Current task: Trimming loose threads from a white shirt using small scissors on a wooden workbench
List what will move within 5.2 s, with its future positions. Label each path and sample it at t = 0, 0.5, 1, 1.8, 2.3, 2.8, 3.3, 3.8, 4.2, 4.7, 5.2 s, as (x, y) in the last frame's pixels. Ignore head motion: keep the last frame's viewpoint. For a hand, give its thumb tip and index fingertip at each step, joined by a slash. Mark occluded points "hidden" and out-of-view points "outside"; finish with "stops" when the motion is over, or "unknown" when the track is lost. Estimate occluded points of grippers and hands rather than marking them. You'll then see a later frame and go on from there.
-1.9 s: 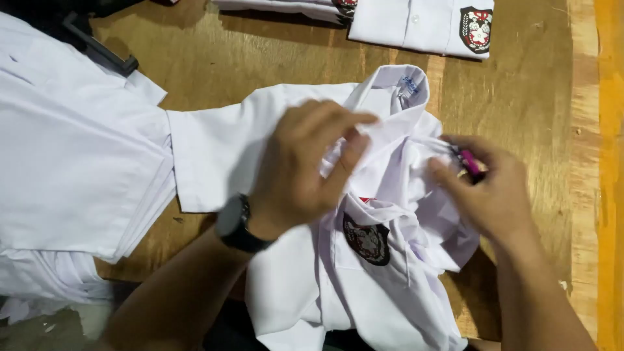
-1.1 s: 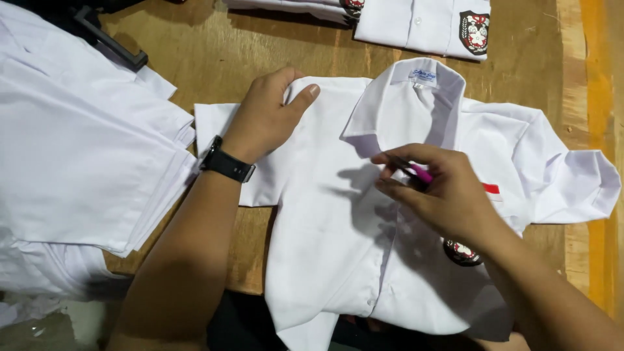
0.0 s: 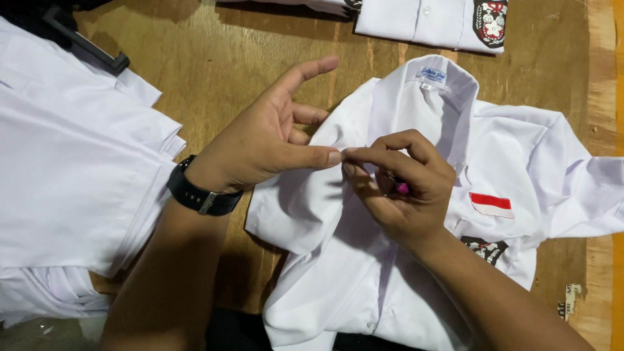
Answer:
white shirt with flag patch and badge: (402, 219) (408, 212) (446, 217) (421, 222) (418, 196) (414, 187) (412, 191) (408, 188) (403, 191) (410, 201) (424, 216)
black and pink thread snips: (400, 185) outside (589, 101) (389, 172) (403, 171) (414, 176) (407, 170) (403, 203) (397, 207) (516, 131) outside
left hand: (338, 160)/(336, 62) (329, 149)/(336, 72) (307, 260)/(270, 311) (335, 142)/(300, 166) (366, 166)/(330, 181) (352, 151)/(321, 177) (341, 145)/(317, 174) (347, 179)/(326, 171) (344, 171)/(305, 179) (343, 161)/(336, 166) (337, 158)/(338, 158)
right hand: (349, 164)/(355, 149) (618, 37)/(602, 66) (541, 88)/(550, 74) (357, 176)/(354, 165) (362, 170)/(377, 191) (379, 170)/(374, 188) (375, 164)/(366, 149) (348, 200)/(366, 176) (347, 197)/(353, 173) (456, 122)/(462, 117) outside

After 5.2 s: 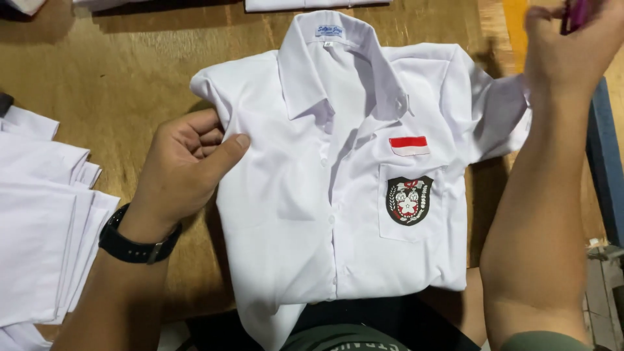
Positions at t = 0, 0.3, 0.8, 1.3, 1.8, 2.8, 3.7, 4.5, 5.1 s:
white shirt with flag patch and badge: (336, 171) (334, 173) (348, 164) (336, 174) (335, 167) (352, 171) (327, 154) (325, 154) (338, 155)
black and pink thread snips: (575, 14) (344, 136) (379, 100) (358, 149) (391, 107) (434, 40) (331, 186) (326, 212) (594, 11)
left hand: (246, 138)/(250, 138) (229, 139)/(225, 148) (235, 118)/(225, 119) (255, 166)/(198, 203) (247, 146)/(257, 114) (296, 189)/(294, 186) (283, 194)/(290, 128) (282, 196)/(282, 129) (282, 221)/(275, 186)
right hand: (540, 14)/(559, 9) (326, 156)/(336, 137) (355, 111)/(368, 115) (329, 164)/(356, 167) (358, 141)/(371, 139) (393, 50)/(420, 8) (303, 211)/(299, 180) (308, 213)/(297, 200) outside/(553, 10)

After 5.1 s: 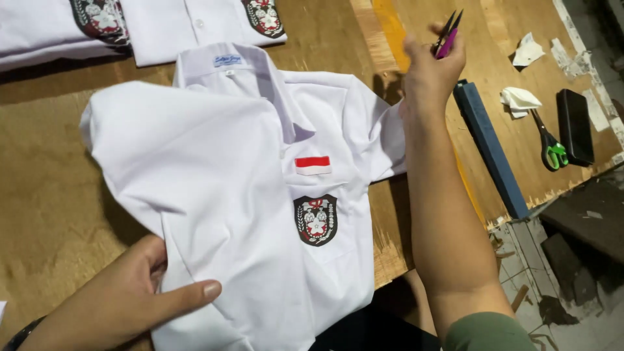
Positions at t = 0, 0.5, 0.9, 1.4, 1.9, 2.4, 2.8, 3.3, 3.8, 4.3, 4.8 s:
white shirt with flag patch and badge: (263, 195) (246, 194) (224, 206) (231, 206) (241, 210) (239, 194) (232, 201) (227, 199) (227, 197) (229, 197) (237, 191)
black and pink thread snips: (447, 39) (274, 224) (269, 242) (265, 249) (262, 231) (260, 214) (272, 213) (278, 208) (273, 224) (273, 215) (268, 204)
left hand: (212, 280)/(204, 240) (209, 268)/(223, 239) (199, 275)/(207, 232) (202, 265)/(208, 216) (202, 258)/(207, 206) (199, 276)/(204, 199) (198, 287)/(217, 247) (196, 276)/(212, 229) (214, 257)/(200, 207) (186, 235)/(97, 230) (222, 259)/(219, 254)
right hand: (424, 20)/(418, 40) (228, 235)/(222, 227) (221, 261)/(218, 245) (234, 250)/(232, 238) (426, 58)/(437, 58) (225, 247)/(262, 243) (235, 252)/(289, 228) (238, 249)/(278, 222) (241, 258)/(234, 243) (240, 255)/(234, 244) (253, 257)/(244, 250)

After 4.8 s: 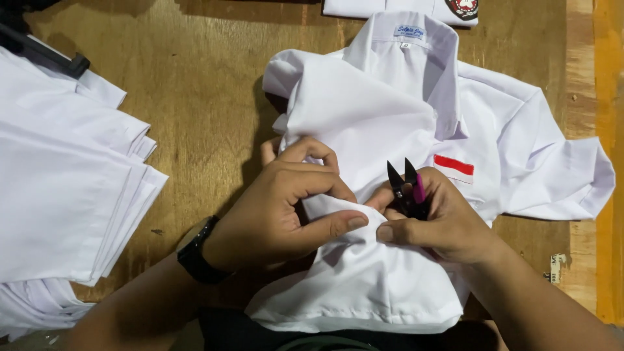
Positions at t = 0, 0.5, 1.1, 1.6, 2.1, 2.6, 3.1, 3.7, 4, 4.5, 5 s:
black and pink thread snips: (409, 190) (433, 197) (411, 191) (395, 188) (405, 205) (421, 217) (410, 192) (423, 195) (412, 216) (411, 200) (415, 213)
left hand: (361, 224)/(351, 218) (362, 222)/(349, 214) (364, 226)/(356, 224) (362, 232)/(361, 224) (362, 232)/(354, 224) (371, 234)/(371, 216) (365, 221)/(364, 209) (364, 223)/(361, 217) (363, 221)/(361, 211) (360, 223)/(357, 212) (352, 207)/(345, 206)
right hand: (374, 234)/(366, 224) (376, 215)/(388, 220) (368, 222)/(380, 229) (378, 225)/(378, 226) (364, 228)/(375, 229) (391, 215)/(385, 217) (378, 203)/(382, 223) (374, 208)/(381, 219) (379, 211)/(379, 213) (374, 206)/(380, 215) (396, 220)/(386, 197)

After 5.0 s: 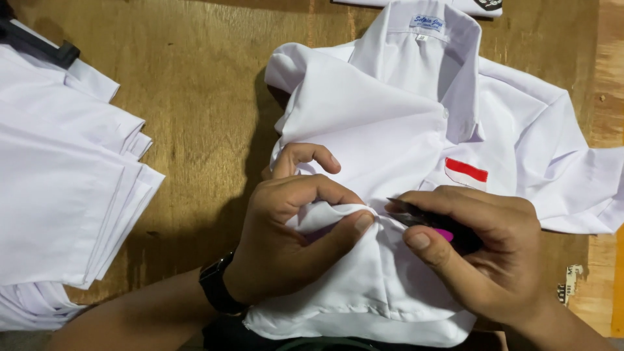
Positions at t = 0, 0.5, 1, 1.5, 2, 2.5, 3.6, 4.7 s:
black and pink thread snips: (434, 226) (413, 228) (409, 227) (408, 225) (420, 229) (418, 229) (416, 228) hidden
right hand: (412, 233)/(401, 206) (390, 235)/(390, 208) (385, 234)/(389, 206) (384, 227)/(390, 208) (399, 236)/(393, 209) (394, 236)/(388, 211) (387, 233)/(385, 214) (609, 96)/(567, 121)

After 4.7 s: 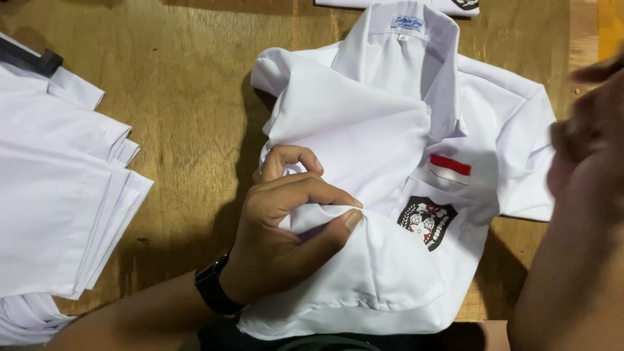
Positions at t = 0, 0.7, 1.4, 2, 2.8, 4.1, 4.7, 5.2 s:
white shirt with flag patch and badge: (385, 171) (389, 165) (384, 166) (385, 165) (386, 165) (388, 182) (376, 181) (373, 193)
black and pink thread snips: hidden (415, 209) (406, 211) (404, 210) (404, 207) (585, 74) (589, 93) (589, 93)
left hand: (354, 218)/(351, 212) (361, 218)/(357, 217) (356, 221)/(354, 217) (354, 219)/(352, 216) (355, 217)/(353, 216) (344, 215)/(341, 227) (301, 196)/(291, 176) (252, 268)/(239, 280)
right hand: (579, 89)/(543, 115) (389, 222)/(379, 192) (380, 225)/(374, 203) (379, 225)/(371, 205) (379, 222)/(370, 205) (568, 66)/(583, 65) (489, 83)/(492, 59) (311, 242)/(311, 230)

